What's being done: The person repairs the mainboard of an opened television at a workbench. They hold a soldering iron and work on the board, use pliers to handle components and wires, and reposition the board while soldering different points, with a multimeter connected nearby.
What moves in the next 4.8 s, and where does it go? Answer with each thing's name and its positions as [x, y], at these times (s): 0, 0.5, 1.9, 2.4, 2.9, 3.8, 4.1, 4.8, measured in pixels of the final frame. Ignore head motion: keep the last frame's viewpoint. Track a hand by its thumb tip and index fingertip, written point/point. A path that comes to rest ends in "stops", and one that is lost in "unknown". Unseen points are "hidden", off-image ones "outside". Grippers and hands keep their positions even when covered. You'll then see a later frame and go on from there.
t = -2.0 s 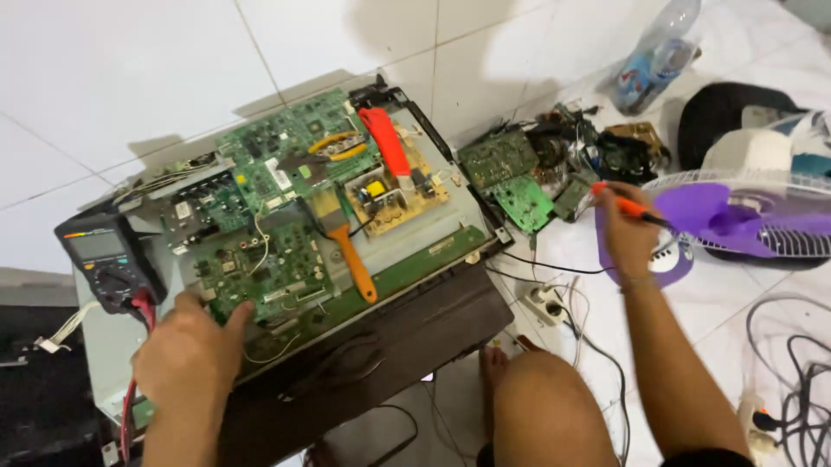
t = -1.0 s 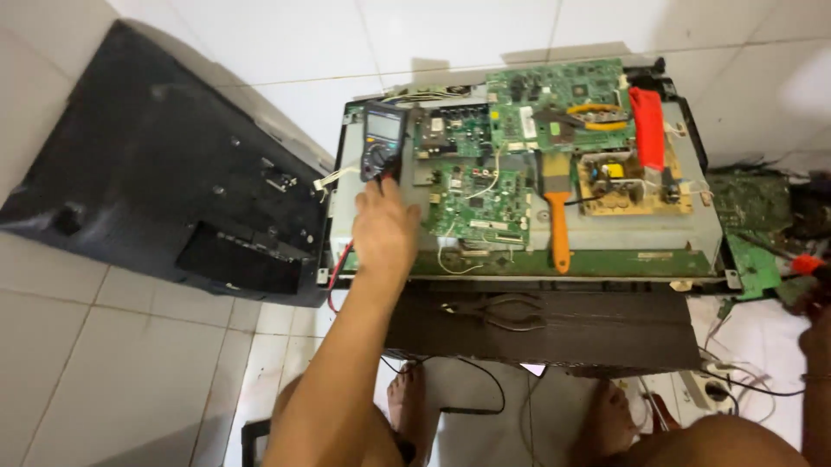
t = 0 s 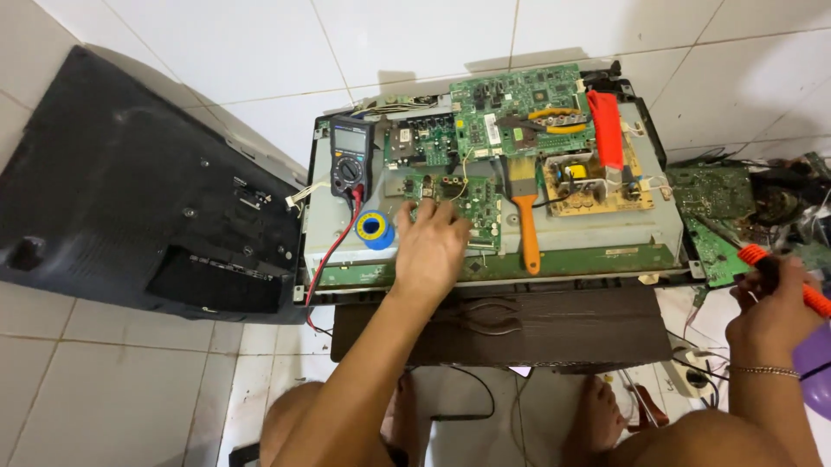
orange soldering iron: [769, 266] [768, 265] [757, 270] [762, 270] outside [643, 199] [642, 198] [661, 175]
tiny electronic component: hidden hidden hidden hidden [514, 191] [597, 204] [592, 205] [611, 187]
left hand: [456, 235]/[458, 231] [453, 231]/[454, 225] [446, 234]/[447, 230] [455, 234]/[446, 226] [513, 203]/[503, 179] [595, 216]/[578, 193] [583, 212]/[570, 192] [499, 338]/[500, 318]
right hand: [799, 260]/[784, 262] [795, 257]/[783, 262] [787, 264]/[765, 269] [792, 263]/[772, 269] outside [601, 215]/[633, 187] [604, 208]/[632, 183] [620, 191]/[654, 160]

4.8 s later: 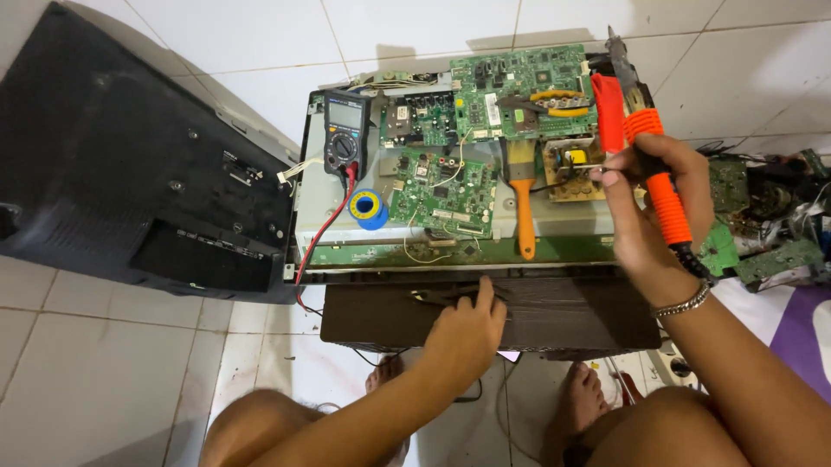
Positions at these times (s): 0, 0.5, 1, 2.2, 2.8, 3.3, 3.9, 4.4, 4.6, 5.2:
orange soldering iron: [652, 158] [632, 160] [631, 161] [655, 124] [633, 133] [645, 132] [644, 129] [639, 135] [636, 136] [757, 139]
dark long-nose pliers: [444, 300] [425, 318] [389, 338] [533, 222] [534, 219] [535, 219] [535, 219] [527, 220] [525, 220] [498, 207]
tiny electronic component: [601, 170] [586, 171] [581, 172] [595, 153] [593, 150] [595, 149] [594, 149] [589, 152] [587, 153] [574, 163]
left hand: [483, 323]/[485, 303] [476, 346]/[443, 331] [403, 366]/[378, 342] [534, 260]/[543, 244] [537, 246]/[526, 227] [540, 244]/[526, 230] [540, 244]/[525, 229] [533, 243]/[516, 227] [530, 244]/[515, 228] [521, 220]/[477, 216]
right hand: [610, 174]/[646, 142] [594, 174]/[627, 141] [590, 177]/[618, 144] [615, 157]/[662, 103] [599, 162]/[636, 106] [602, 160]/[645, 107] [600, 160]/[643, 108] [592, 164]/[634, 115] [589, 165]/[630, 115] [779, 137]/[771, 119]

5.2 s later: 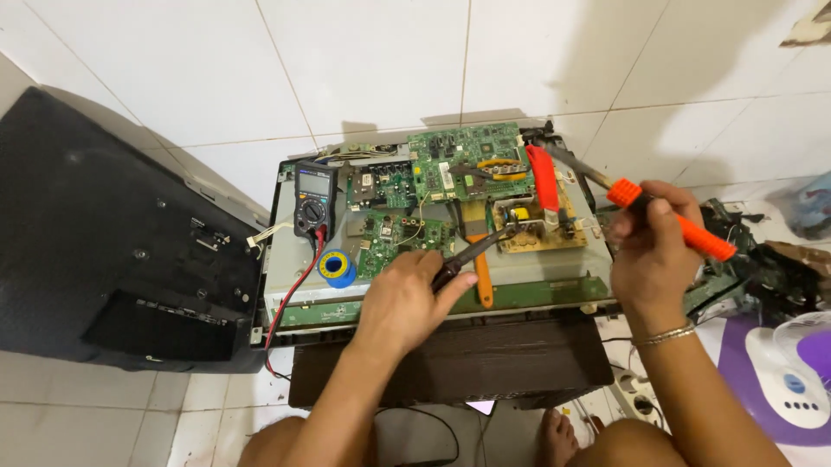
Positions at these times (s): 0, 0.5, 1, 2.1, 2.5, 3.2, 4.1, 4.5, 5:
orange soldering iron: [645, 206] [652, 231] [640, 233] [745, 213] [719, 209] [647, 239] [669, 228] [714, 201] [660, 233]
tiny electronic component: [512, 227] [512, 249] [509, 248] [510, 251] [518, 253] [515, 253] [516, 252] [502, 221] [506, 237]
right hand: [659, 205]/[653, 191] [662, 222]/[649, 221] [647, 224]/[635, 224] [752, 202]/[743, 201] [737, 202]/[731, 196] [659, 227]/[644, 229] [688, 219]/[673, 219] [735, 203]/[723, 200] [685, 219]/[666, 223]

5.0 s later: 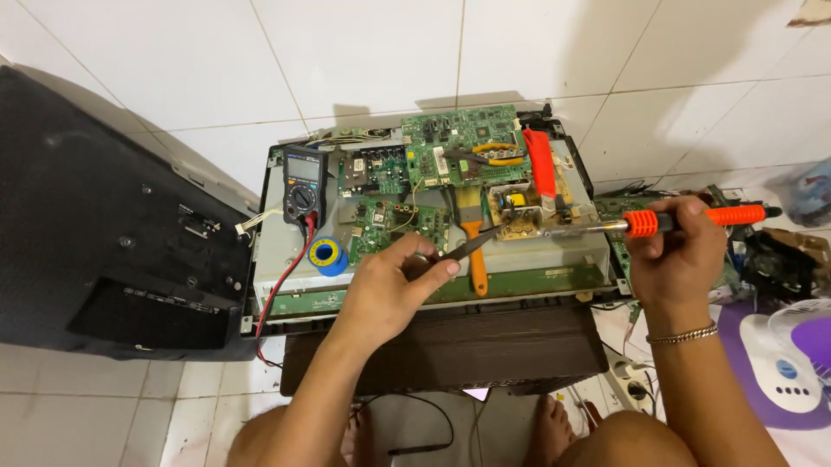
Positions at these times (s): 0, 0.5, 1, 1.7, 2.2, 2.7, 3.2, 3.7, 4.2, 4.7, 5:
orange soldering iron: [665, 221] [654, 224] [654, 224] [652, 222] [680, 218] [713, 230] [766, 227] [693, 280] [656, 306] [619, 343] [594, 343]
dark long-nose pliers: [452, 256] [457, 262] [456, 262] [456, 263] [457, 257] [383, 259] [374, 288] [375, 284] [386, 289] [381, 283] [373, 284]
tiny electronic component: [504, 226] [509, 237] [509, 237] [508, 238] [511, 226] [417, 213] [406, 247] hidden hidden hidden hidden
left hand: [455, 270]/[436, 263] [460, 274]/[440, 270] [461, 274]/[438, 270] [460, 277]/[437, 270] [456, 274]/[435, 269] [396, 280]/[368, 296] [382, 302]/[363, 308] [383, 296]/[361, 310] [393, 299]/[376, 304] [390, 297]/[371, 310] [383, 292]/[365, 303]
right hand: [692, 206]/[671, 210] [674, 207]/[653, 212] [674, 207]/[653, 211] [672, 208]/[653, 211] [698, 207]/[675, 207] [704, 223]/[707, 216] [790, 233]/[768, 213] unknown

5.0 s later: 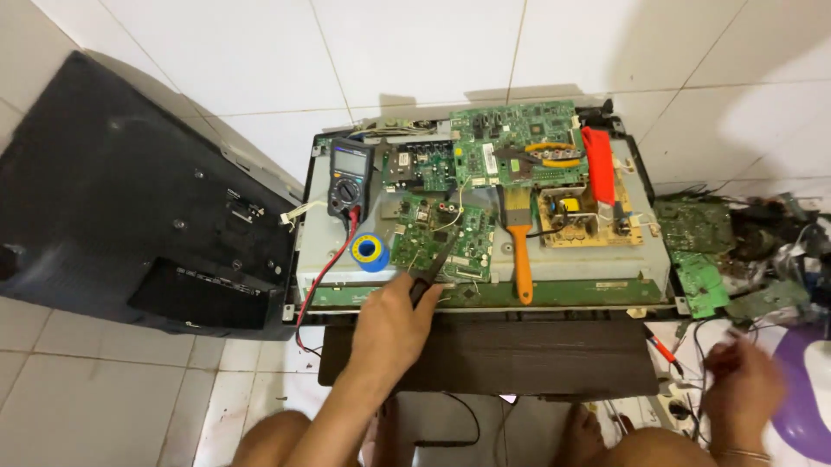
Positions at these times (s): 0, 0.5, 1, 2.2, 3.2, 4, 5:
dark long-nose pliers: [426, 280] [479, 272] [494, 285] [570, 260] [548, 237] [505, 183] [515, 199]
tiny electronic component: hidden hidden [457, 221] [453, 251] hidden hidden hidden
left hand: [436, 290]/[416, 299] [497, 319]/[480, 286] [452, 251]/[456, 227] [443, 257]/[466, 256] [448, 252]/[462, 269] [455, 264]/[468, 277] [491, 218]/[496, 220]
right hand: [733, 339]/[724, 336] [442, 286]/[465, 269] [492, 312]/[483, 285] [529, 289]/[536, 247] [545, 258]/[551, 230] [496, 217]/[505, 186] [524, 211]/[515, 202]

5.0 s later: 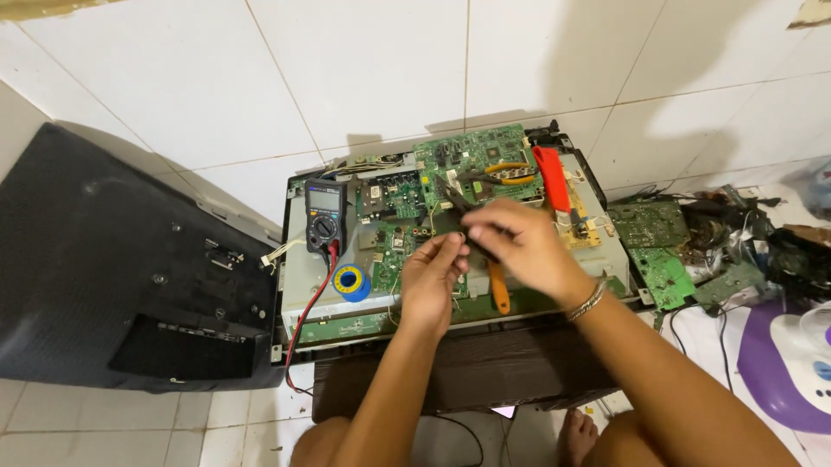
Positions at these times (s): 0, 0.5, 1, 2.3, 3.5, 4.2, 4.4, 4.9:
dark long-nose pliers: [473, 218] [444, 200] stops
red utility knife: [553, 182] [553, 182] [556, 171] [463, 230] [467, 233] [483, 226] [481, 229] [481, 239]
left hand: [455, 237]/[460, 239] [451, 230]/[459, 229] [442, 228]/[452, 228] [431, 222]/[435, 218] [432, 226]/[438, 220] [442, 227]/[450, 227] stops
right hand: [482, 227]/[474, 220] [568, 204]/[539, 195] [574, 210]/[546, 198] [450, 227]/[451, 220] [448, 229]/[446, 224] [455, 226]/[450, 214] [453, 228]/[446, 223] [451, 228]/[446, 223]

